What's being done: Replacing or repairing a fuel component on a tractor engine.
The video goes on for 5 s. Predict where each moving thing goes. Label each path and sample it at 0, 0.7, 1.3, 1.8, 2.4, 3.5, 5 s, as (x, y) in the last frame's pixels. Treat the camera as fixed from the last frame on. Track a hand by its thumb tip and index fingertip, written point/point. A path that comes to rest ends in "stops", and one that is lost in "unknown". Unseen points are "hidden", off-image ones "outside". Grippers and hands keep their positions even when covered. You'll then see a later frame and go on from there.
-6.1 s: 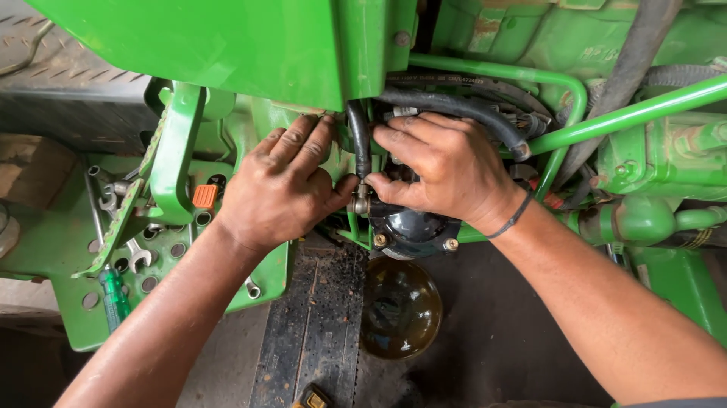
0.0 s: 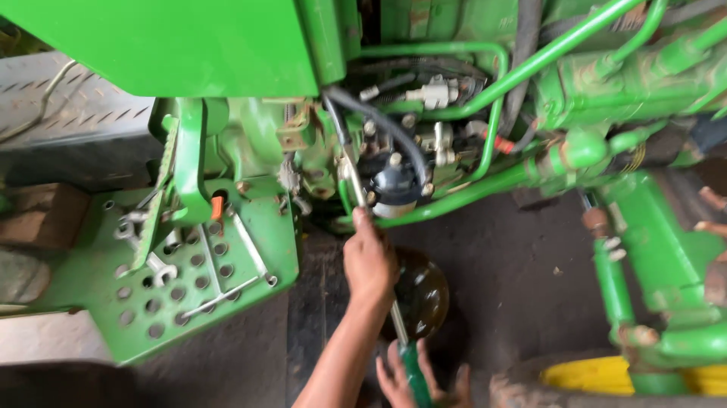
long green-handled screwdriver: (384, 278) (387, 292) (121, 333) (77, 323) (70, 287) (50, 288) (50, 288)
black-topped fuel filter assembly: (396, 179) (396, 179) (396, 179) (396, 179) (396, 179) (380, 176) (382, 177)
left hand: (354, 219)/(377, 261) (354, 229)/(377, 273) (59, 377)/(60, 363) (45, 321)/(61, 308) (37, 324)/(51, 323) (360, 120)/(340, 123) (361, 121)/(347, 131)
right hand: (463, 375)/(413, 351) (454, 391)/(432, 375) (451, 290)/(423, 279) (364, 197)/(392, 162) (401, 200)/(420, 175) (413, 116)/(407, 122) (388, 118)/(391, 124)

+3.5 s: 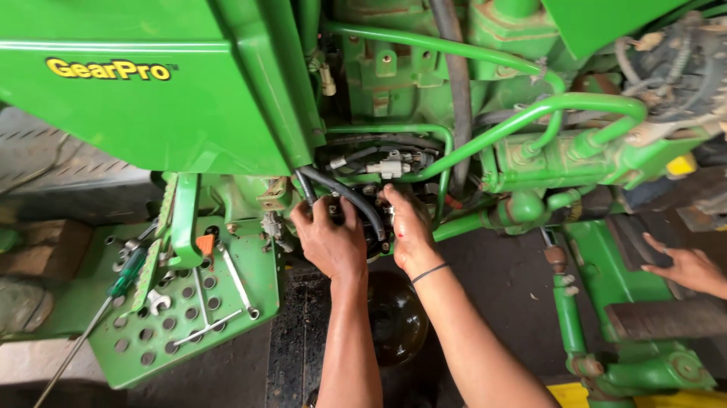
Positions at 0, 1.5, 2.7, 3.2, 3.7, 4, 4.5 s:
black-topped fuel filter assembly: (366, 224) (368, 226) (363, 234) (363, 234) (366, 240) stops
left hand: (342, 198)/(326, 200) (342, 200)/(332, 205) (344, 206)/(328, 203) (344, 211)/(332, 213) (354, 231)/(344, 221) (356, 232)/(332, 232) (348, 229)/(362, 223)
right hand: (389, 188)/(385, 190) (367, 190)/(371, 193) (365, 195)/(373, 200) (388, 181)/(375, 194) (377, 193)/(376, 200) (374, 195)/(379, 201) (369, 193)/(375, 200)

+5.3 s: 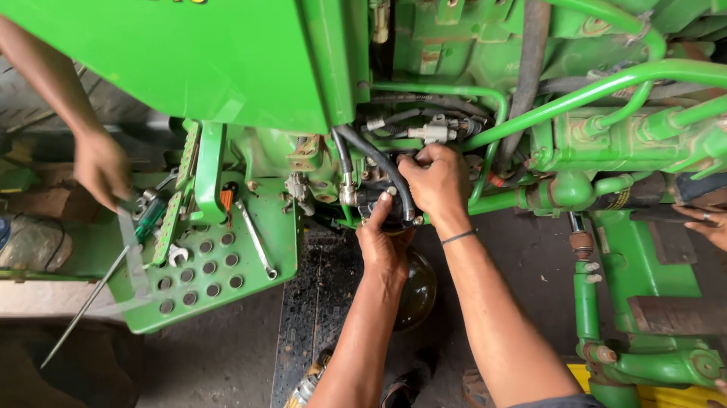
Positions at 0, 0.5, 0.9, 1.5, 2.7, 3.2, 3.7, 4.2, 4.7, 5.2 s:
curved black rubber fuel hose: (383, 161) (383, 161) (376, 160) (372, 164) (408, 123) stops
left hand: (385, 197)/(391, 199) (383, 194)/(392, 198) (383, 196)/(390, 198) (379, 199)/(392, 197) (376, 207)/(390, 202) (389, 203)/(399, 210) (343, 223)/(381, 212) (347, 202)/(382, 184) (354, 201)/(382, 183) (353, 204)/(383, 185)
right hand: (401, 159)/(415, 172) (396, 165)/(411, 171) (398, 156)/(415, 163) (391, 188)/(408, 184) (403, 166)/(418, 172) (400, 168)/(419, 170) (403, 161)/(415, 173) (400, 166)/(416, 168) stops

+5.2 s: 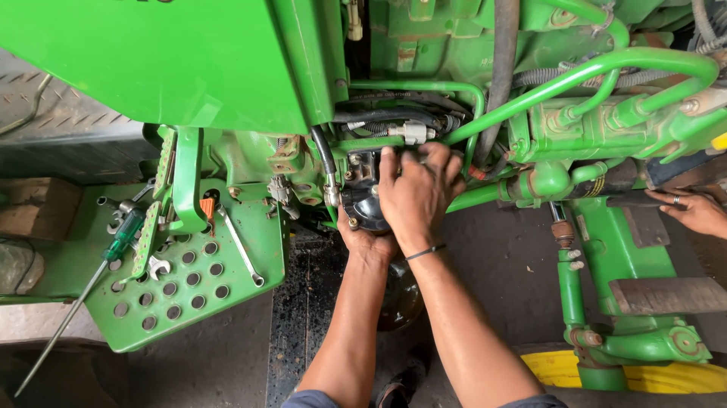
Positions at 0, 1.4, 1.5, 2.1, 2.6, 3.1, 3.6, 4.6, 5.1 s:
black-topped fuel filter assembly: (373, 206) (372, 208) (372, 208) (375, 209) (376, 209) (375, 208) (378, 211) (386, 205) (390, 207)
small metal mounting bolt: hidden (390, 160) (391, 160) (395, 161) (394, 162) (392, 164) (399, 172) (269, 217) (269, 217)
left hand: (340, 202)/(369, 182) (341, 204)/(371, 184) (342, 204)/(372, 185) (346, 201)/(370, 185) (344, 202)/(371, 184) (343, 199)/(371, 183) (343, 201)/(370, 188) (324, 260)/(337, 258) (376, 181)/(356, 180)
right hand: (383, 158)/(399, 173) (384, 168)/(405, 164) (386, 165)/(402, 167) (386, 166)/(403, 168) (392, 156)/(406, 165) (393, 172)/(406, 163) (391, 183)/(406, 185) (376, 263)/(375, 261) (428, 203)/(398, 216)

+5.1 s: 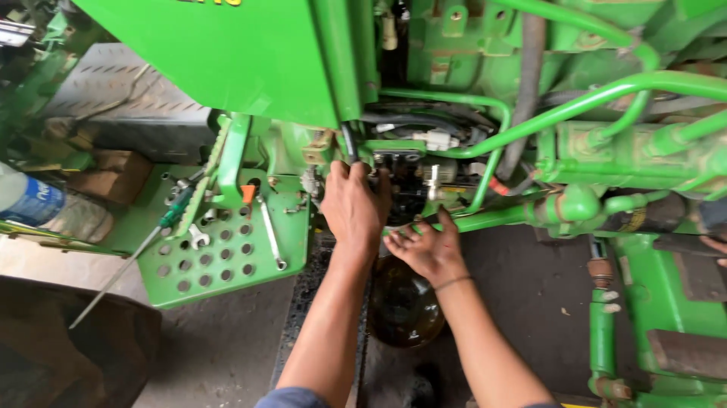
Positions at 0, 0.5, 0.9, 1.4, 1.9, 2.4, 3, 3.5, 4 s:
left hand: (386, 170)/(368, 166) (383, 156)/(377, 163) (376, 160)/(371, 161) (381, 156)/(379, 171) (385, 144)/(379, 161) (383, 143)/(378, 163) (386, 152)/(375, 159) (377, 158)/(368, 162) (379, 161)/(371, 163)
right hand: (442, 206)/(413, 216) (434, 185)/(401, 177) (432, 185)/(403, 176) (431, 186)/(402, 174) (421, 184)/(399, 169) (424, 187)/(404, 173) (420, 189)/(406, 175) (420, 189)/(405, 178) (418, 189)/(410, 180)

